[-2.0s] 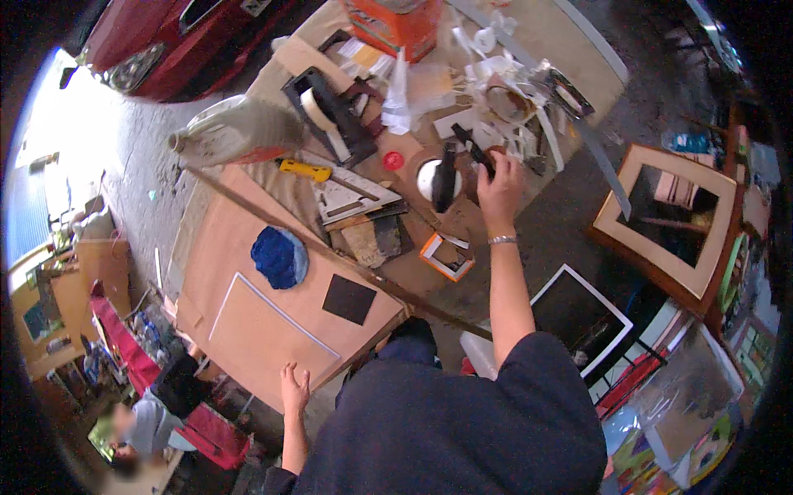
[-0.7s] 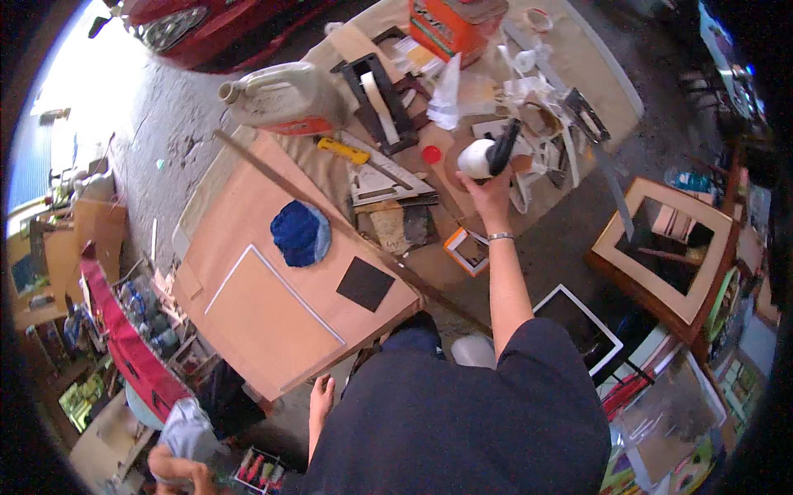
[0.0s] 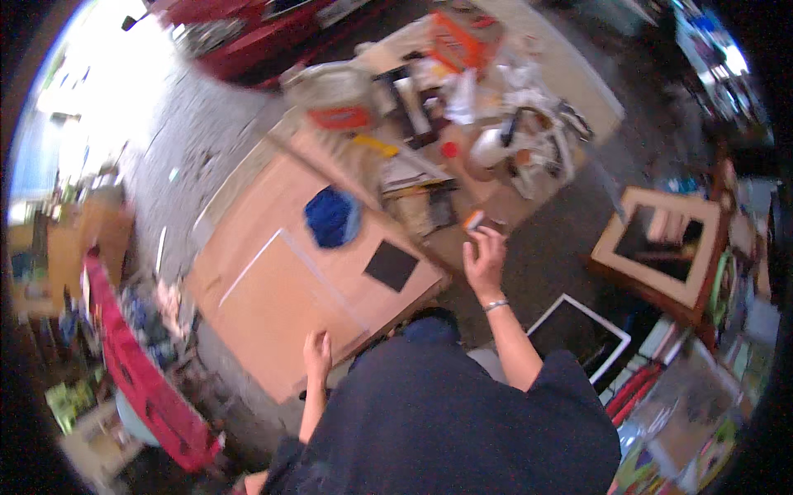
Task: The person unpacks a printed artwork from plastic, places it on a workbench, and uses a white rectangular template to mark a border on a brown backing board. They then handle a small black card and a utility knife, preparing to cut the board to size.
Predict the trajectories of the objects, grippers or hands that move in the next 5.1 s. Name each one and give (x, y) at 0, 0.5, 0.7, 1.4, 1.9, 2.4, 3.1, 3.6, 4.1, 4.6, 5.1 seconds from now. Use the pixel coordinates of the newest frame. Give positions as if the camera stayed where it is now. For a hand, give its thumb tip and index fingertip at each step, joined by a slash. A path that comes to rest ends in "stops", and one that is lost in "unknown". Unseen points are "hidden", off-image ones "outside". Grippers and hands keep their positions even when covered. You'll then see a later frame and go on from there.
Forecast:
tangle of white tape strips and tape roll: (535, 124) (535, 124) (535, 124) (535, 124) (535, 124) (535, 124) (535, 124) (530, 126) (549, 108) (557, 108) (534, 107)
left hand: (329, 336)/(324, 330) (312, 342)/(283, 324) (300, 363)/(278, 357) (298, 379)/(284, 374) (290, 379)/(280, 374) (311, 363)/(302, 355) (357, 332)/(352, 327) (361, 331)/(357, 328) (361, 328)/(357, 327) (362, 333)/(358, 332) (365, 338)/(361, 336)
right hand: (469, 245)/(475, 235) (422, 313)/(425, 309) (402, 324)/(404, 318) (389, 329)/(389, 319) (417, 332)/(426, 328) (452, 267)/(457, 267) (528, 179)/(539, 171) (528, 155)/(529, 153) (574, 108)/(572, 110) (583, 107)/(581, 107) (554, 117)/(559, 111)

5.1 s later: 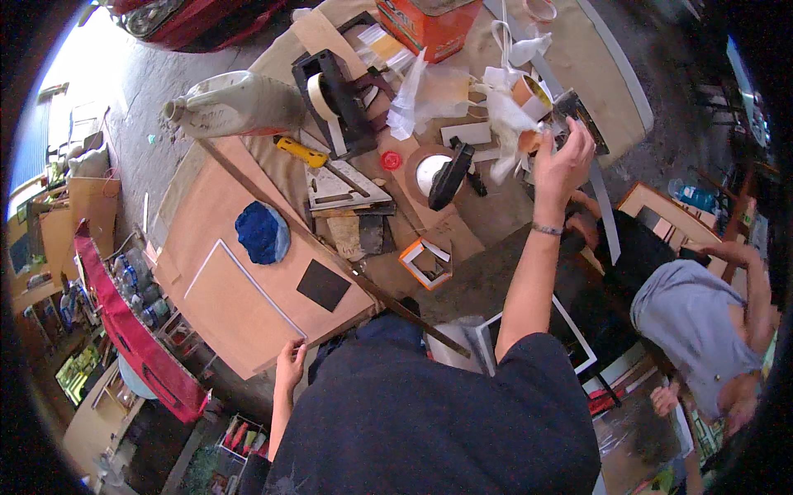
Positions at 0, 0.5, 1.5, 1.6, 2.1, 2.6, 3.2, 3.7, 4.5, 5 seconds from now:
clear plastic bag with yellow contents: (444, 92) (437, 91) (486, 45) (486, 45) (486, 45) (486, 45) hidden hidden hidden hidden
white pen with red end: hidden hidden hidden (413, 79) (454, 82) (482, 205) (277, 387) (308, 328) (322, 325) (325, 327)
left hand: (304, 345)/(303, 340) (307, 355)/(305, 350) (311, 362)/(310, 359) (315, 365)/(313, 362) (317, 358)/(315, 354) (297, 334)/(296, 322) (280, 397)/(287, 395) (256, 360)/(241, 351) stops
right hand: (548, 126)/(558, 117) (459, 98)/(457, 86) (417, 81)/(424, 75) (414, 83)/(423, 76) (475, 86)/(480, 80) (539, 213)/(538, 198) (270, 385)/(272, 379) (305, 330)/(301, 316) (326, 323)/(306, 311) (327, 322)/(309, 311)

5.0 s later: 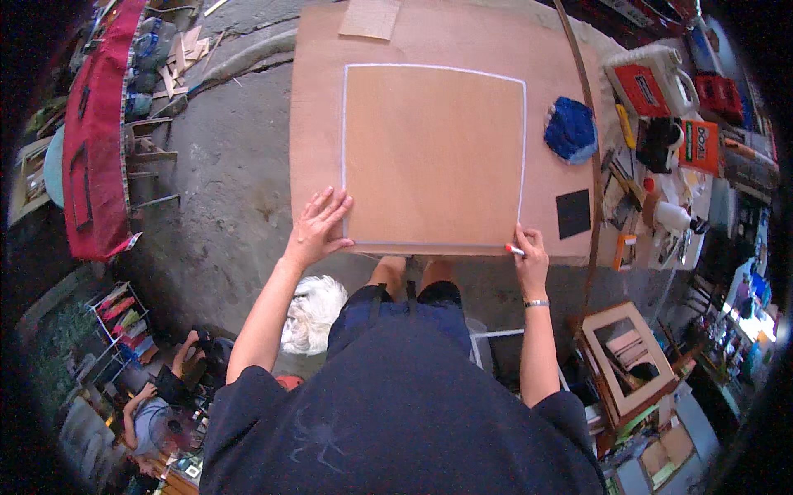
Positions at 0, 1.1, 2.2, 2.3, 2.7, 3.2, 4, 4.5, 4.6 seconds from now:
white pen with red end: (515, 250) (518, 250) (511, 300) (518, 295) (606, 178) (403, 40) (377, 47) (433, 48) (454, 51)
small translucent pink pen cap: hidden hidden (468, 299) (470, 298) (472, 222) (470, 148) (470, 152) (463, 153) (461, 155)
left hand: (351, 244)/(351, 198) (352, 242)/(353, 198) (460, 307)/(461, 307) (465, 303)/(468, 307) (449, 248)/(457, 263) (464, 178)/(452, 150) (460, 179)/(449, 152) (460, 183)/(446, 153) (461, 186)/(444, 152)
right hand: (516, 246)/(517, 223) (516, 246)/(517, 224) (477, 288)/(473, 284) (482, 288)/(475, 281) (575, 178)/(575, 180) (389, 46)/(386, 45) (364, 55)/(363, 56) (422, 55)/(422, 56) (442, 57)/(442, 58)

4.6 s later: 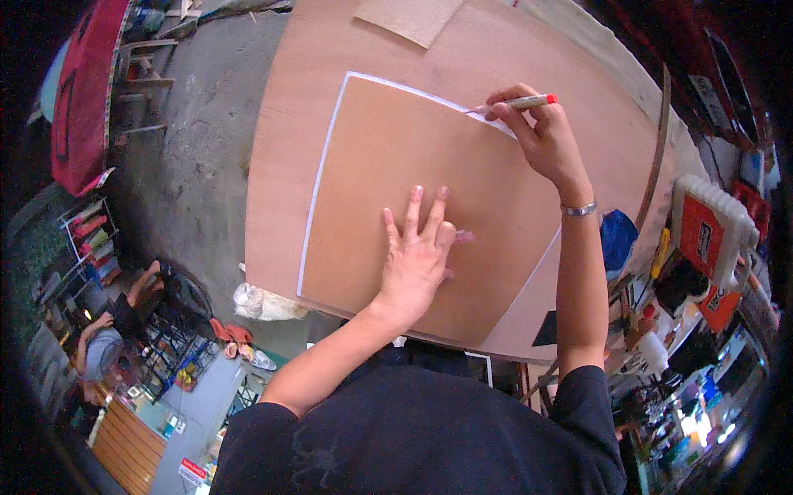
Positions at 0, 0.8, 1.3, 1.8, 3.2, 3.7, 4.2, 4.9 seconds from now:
white pen with red end: (517, 104) (637, 186) (590, 223) (569, 258) (313, 329) (310, 320) (421, 348) (510, 386)
small translucent pink pen cap: (465, 236) (440, 229) (435, 227) (430, 221) hidden hidden hidden (451, 185)
left hand: (450, 272)/(446, 229) (439, 271)/(437, 230) (440, 271)/(434, 230) (436, 267)/(434, 222) (449, 253)/(465, 196) (451, 254)/(467, 192) (450, 250)/(465, 187) (443, 241)/(451, 176)
right hand: (497, 106)/(495, 106) (619, 179)/(614, 175) (586, 211)/(589, 204) (564, 246)/(569, 239) (306, 318)/(312, 315) (306, 311)/(309, 308) (410, 336)/(418, 332) (514, 379)/(518, 372)

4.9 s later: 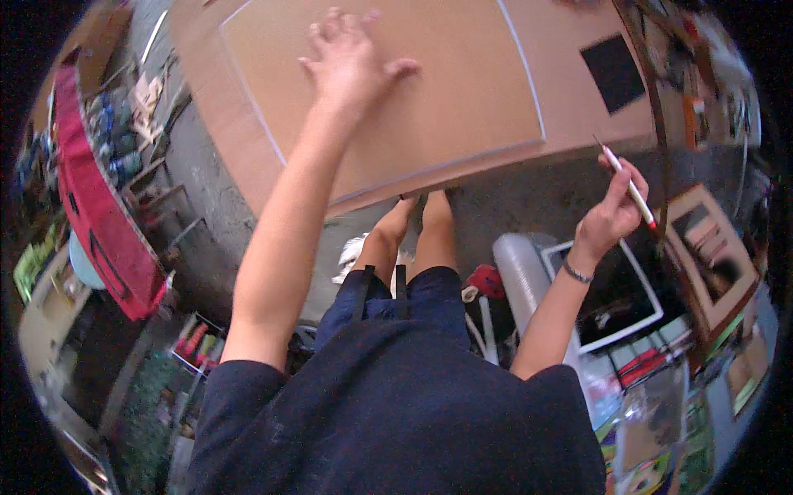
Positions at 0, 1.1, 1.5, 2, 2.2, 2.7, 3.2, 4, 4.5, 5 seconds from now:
printed artwork with brown backing board: (384, 80) (384, 80) (384, 80) (384, 80) (384, 80) (384, 80) (384, 80) (384, 80) (387, 67) (388, 57)
white pen with red end: (628, 186) (294, 179) (287, 153) (219, 24) (201, 5) hidden hidden (655, 16) hidden hidden
small translucent pink pen cap: (372, 16) hidden hidden (436, 8) (436, 9) (452, 29) (577, 58) (654, 52) hidden hidden
left hand: (418, 68)/(367, 12) (446, 1)/outside (449, 12)/outside (432, 27)/(404, 3) (432, 30)/(407, 7) (451, 37)/(439, 26) (590, 77)/(575, 86) (521, 63)/(489, 60) (308, 140)/(278, 146) (309, 137)/(288, 139)
right hand: (624, 169)/(623, 161) (301, 194)/(303, 189) (294, 166)/(301, 158) (225, 41)/(242, 24) (199, 7)/outside unknown

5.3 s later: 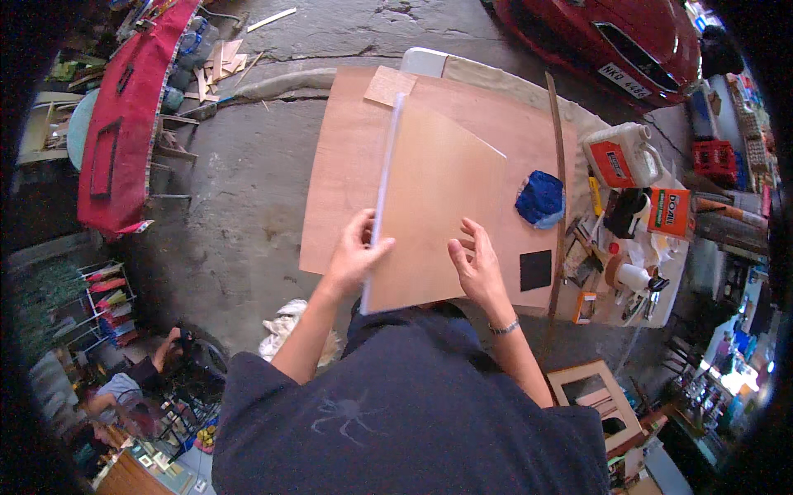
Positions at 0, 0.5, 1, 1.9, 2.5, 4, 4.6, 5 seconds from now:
printed artwork with brown backing board: (434, 204) (553, 241) (520, 229) (387, 199) (394, 153) (397, 177) (541, 218) (541, 218)
black tape dispenser: (627, 213) (627, 213) (627, 213) (627, 213) (627, 213) (627, 213) (633, 207) (647, 238)
left hand: (395, 239)/(386, 215) (555, 314)/(557, 270) (424, 205)/(430, 199) (322, 178)/(316, 169) (313, 130)/(309, 125) (346, 200)/(329, 203) (617, 228)/(603, 205) (626, 252)/(617, 233)
right hand: (453, 243)/(470, 223) (604, 255)/(611, 242) (594, 266)/(595, 245) (447, 209)/(458, 203) (452, 163)/(459, 161) (604, 269)/(624, 279) (611, 274)/(636, 278) (610, 281)/(634, 283)

